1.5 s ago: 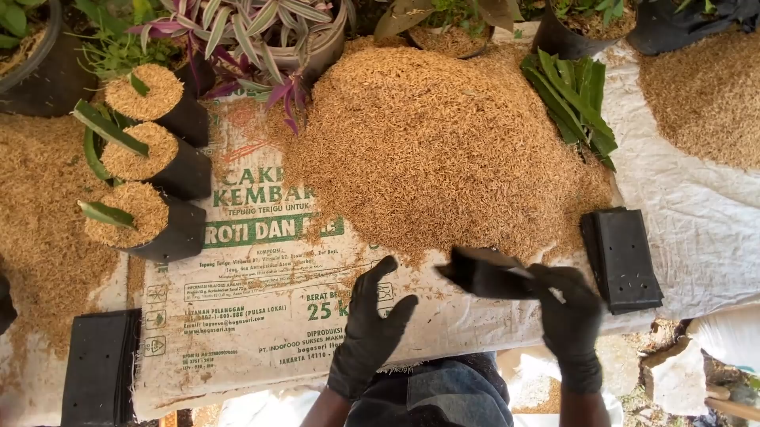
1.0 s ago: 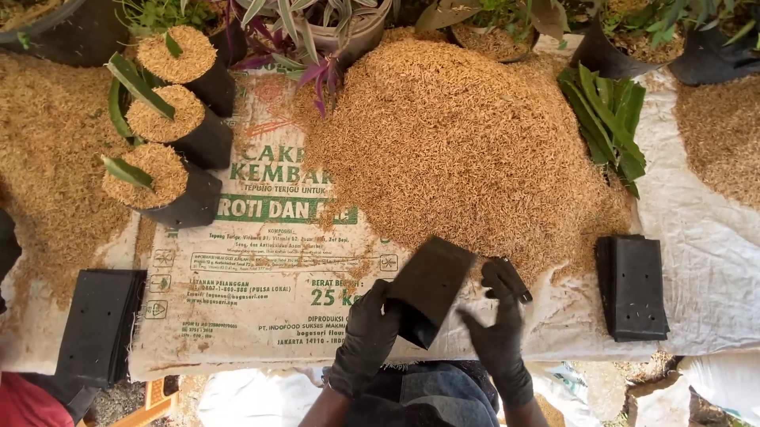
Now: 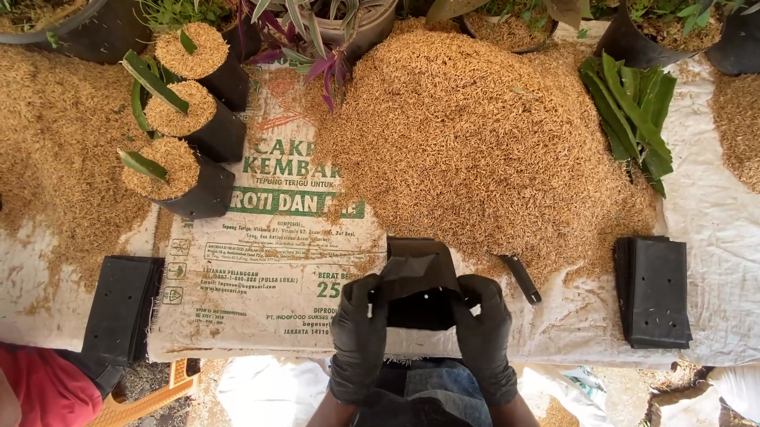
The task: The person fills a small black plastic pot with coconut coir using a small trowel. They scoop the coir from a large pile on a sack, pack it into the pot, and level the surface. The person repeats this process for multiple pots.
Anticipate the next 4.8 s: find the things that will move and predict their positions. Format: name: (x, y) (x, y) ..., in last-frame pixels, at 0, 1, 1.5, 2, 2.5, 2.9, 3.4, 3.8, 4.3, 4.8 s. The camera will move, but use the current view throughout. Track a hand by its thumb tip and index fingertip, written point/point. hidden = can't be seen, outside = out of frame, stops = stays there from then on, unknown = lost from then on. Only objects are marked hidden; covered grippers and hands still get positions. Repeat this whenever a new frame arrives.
black plastic planting bag: (419, 285) (429, 270) (435, 268) (415, 256) (408, 258) (387, 252) (375, 246) (374, 256) (413, 254) (442, 248)
small black trowel: (509, 260) (509, 260) (509, 260) (512, 262) (539, 283) (516, 298) (416, 246) (434, 232) (500, 245) (541, 260)
left hand: (380, 294)/(375, 282) (387, 295)/(396, 288) (409, 278)/(406, 286) (421, 289)/(406, 288) (410, 288)/(395, 267) (382, 281)/(377, 260) (361, 280)/(368, 284) (379, 293)/(367, 265) (405, 288)/(405, 271) (435, 279)/(428, 247)
right hand: (454, 294)/(462, 283) (441, 286)/(439, 278) (499, 284)/(500, 264) (511, 265)/(515, 280) (541, 290)/(551, 321) (527, 318)/(530, 340) (423, 262)/(420, 266) (434, 243)/(440, 229) (501, 266)/(505, 246) (559, 292)/(553, 261)

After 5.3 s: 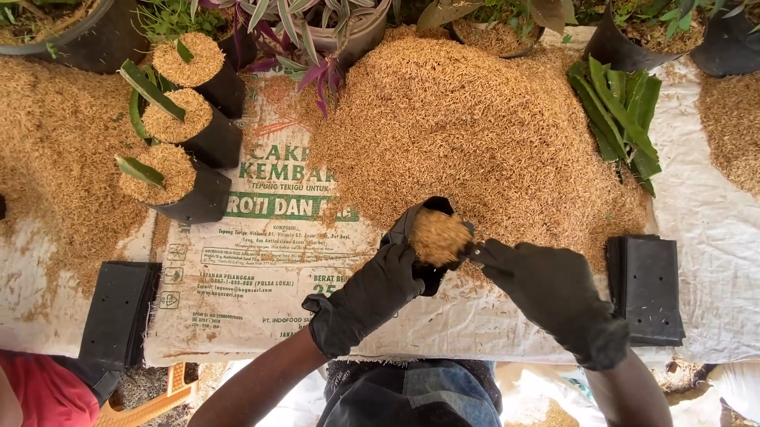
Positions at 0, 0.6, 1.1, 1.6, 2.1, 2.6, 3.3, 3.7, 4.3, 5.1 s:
black plastic planting bag: (427, 247) (418, 243) (416, 244) (428, 248) (436, 245) (432, 246) (425, 245) (428, 243) (435, 262) (429, 267)
small black trowel: (470, 249) (452, 247) (497, 250) (515, 312) (498, 257) (535, 261) (478, 257) (478, 241) (497, 244) (462, 261)
left hand: (415, 287)/(409, 256) (371, 269)/(381, 265) (384, 264)/(391, 267) (408, 267)/(405, 230) (403, 270)/(406, 255) (411, 271)/(409, 243) (416, 263)/(415, 238) (400, 267)/(398, 264) (411, 273)/(396, 259) (395, 287)/(407, 271)
right hand: (489, 274)/(485, 249) (481, 266)/(483, 271) (514, 277)/(524, 276) (528, 329)/(520, 324) (490, 265)/(507, 254) (536, 279)/(536, 265) (483, 273)/(485, 261) (502, 255)/(502, 253) (536, 267)/(519, 240) (453, 273)/(456, 262)

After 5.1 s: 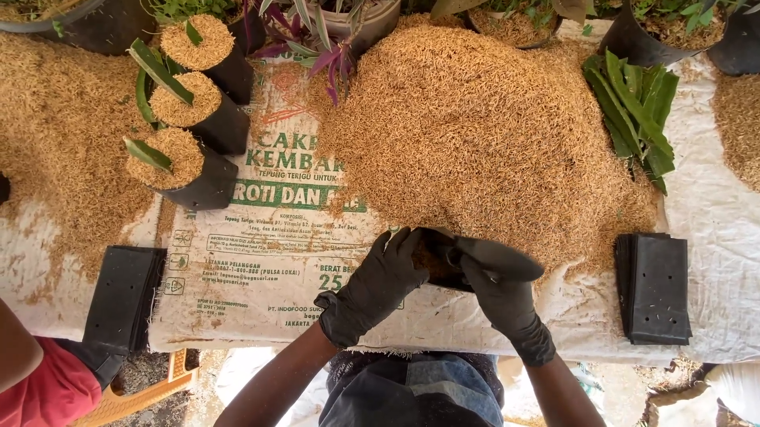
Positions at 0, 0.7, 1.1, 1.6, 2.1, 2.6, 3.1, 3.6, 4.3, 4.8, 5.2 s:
black plastic planting bag: (439, 259) (440, 255) (426, 250) (424, 254) (437, 253) (443, 251) (441, 254) (443, 259) (436, 256) (432, 260) (428, 261)
small black trowel: (475, 254) (479, 242) (454, 243) (455, 255) (470, 237) (492, 247) (474, 243) (484, 246) (455, 259) stops
left hand: (404, 278)/(418, 262) (414, 278)/(419, 273) (395, 258)/(408, 264) (396, 265)/(419, 260) (443, 285)/(442, 279) (453, 284)/(455, 279) (452, 277)/(458, 275) (442, 306)/(444, 284) (414, 275)/(418, 277) (412, 273)/(418, 273) (412, 275)/(409, 275)
right hand: (465, 265)/(468, 254) (464, 259)/(467, 247) (442, 254)/(438, 237) (450, 268)/(459, 259) (463, 242)/(460, 222) (480, 261)/(492, 254) (469, 257)/(487, 276) (475, 264)/(485, 273) (448, 272)/(445, 269) (446, 281)/(445, 275) (429, 265)/(439, 267)

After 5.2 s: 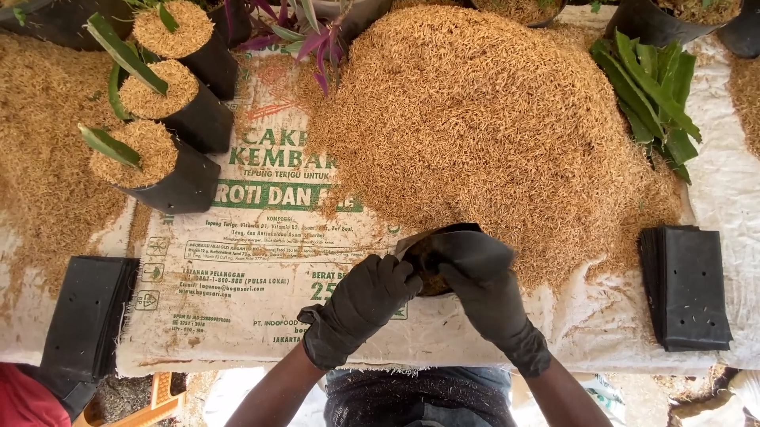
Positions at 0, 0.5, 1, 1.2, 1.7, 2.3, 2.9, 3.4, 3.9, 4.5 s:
small black trowel: (458, 253) (491, 251) (480, 246) (466, 257) (472, 255) (585, 243) (537, 319) (503, 241) (527, 238) (533, 259)
left hand: (414, 276)/(410, 275) (415, 268)/(399, 250) (410, 261)/(393, 264) (413, 255)/(395, 263) (409, 255)/(395, 259) (440, 296)/(427, 254) (402, 288)/(413, 276) (407, 279)/(410, 261) (409, 276)/(404, 245) (412, 267)/(405, 229)
right hand: (434, 262)/(445, 265) (464, 261)/(475, 252) (473, 258)/(478, 239) (455, 276)/(462, 269) (461, 274)/(465, 269) (607, 241)/(582, 225) (555, 339)/(545, 321) (500, 243)/(503, 245) (524, 246)/(536, 226) (544, 286)/(542, 257)

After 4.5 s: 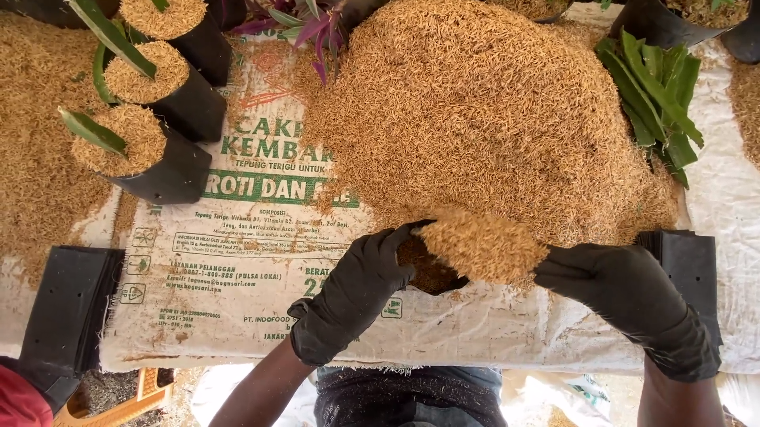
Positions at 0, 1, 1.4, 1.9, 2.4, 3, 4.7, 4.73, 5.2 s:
small black trowel: (534, 262) (547, 303) (491, 235) (523, 227) (530, 263) (541, 278) (488, 259) (482, 261) (479, 265)
left hand: (411, 267)/(405, 228) (413, 267)/(406, 225) (411, 271)/(403, 225) (411, 273)/(409, 232) (410, 270)/(403, 228) (408, 270)/(404, 233) (404, 288)/(410, 276) stops
right hand: (545, 290)/(544, 261) (569, 326)/(560, 302) (488, 239)/(500, 234) (524, 252)/(524, 230) (542, 288)/(538, 261) (571, 308)/(557, 276) (468, 262)/(470, 261) (456, 265)/(460, 263) (453, 265)/(462, 269)

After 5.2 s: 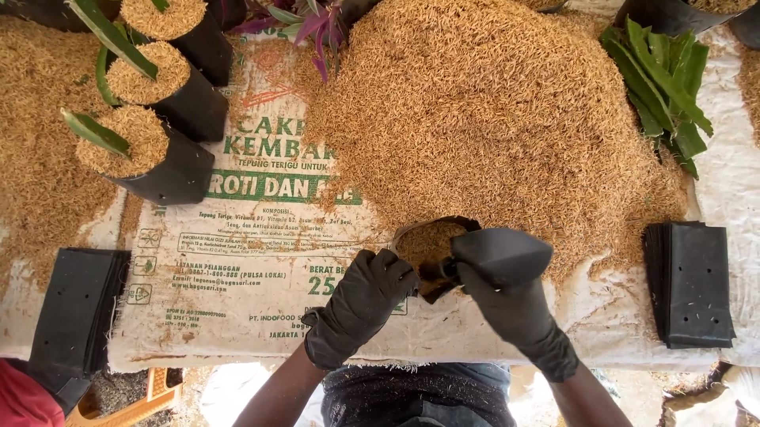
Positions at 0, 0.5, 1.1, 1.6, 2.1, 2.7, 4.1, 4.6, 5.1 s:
small black trowel: (482, 260) (452, 271) (483, 269) (441, 260) (451, 250) (463, 247) (511, 259) (513, 259) (498, 273)
left hand: (406, 282)/(410, 276) (400, 285)/(402, 294) (421, 294)/(401, 268) (408, 251)/(384, 272) (413, 244)/(393, 259) (411, 228)/(393, 237) (436, 280)/(444, 276) (431, 285)/(439, 283) (408, 294)/(425, 288)
right hand: (456, 260)/(464, 264) (432, 280)/(439, 253) (462, 278)/(467, 260) (410, 261)/(416, 247) (426, 248)/(434, 246) (443, 246)/(450, 242) (494, 273)/(509, 264) (493, 276)/(500, 262) (475, 289)/(485, 268)

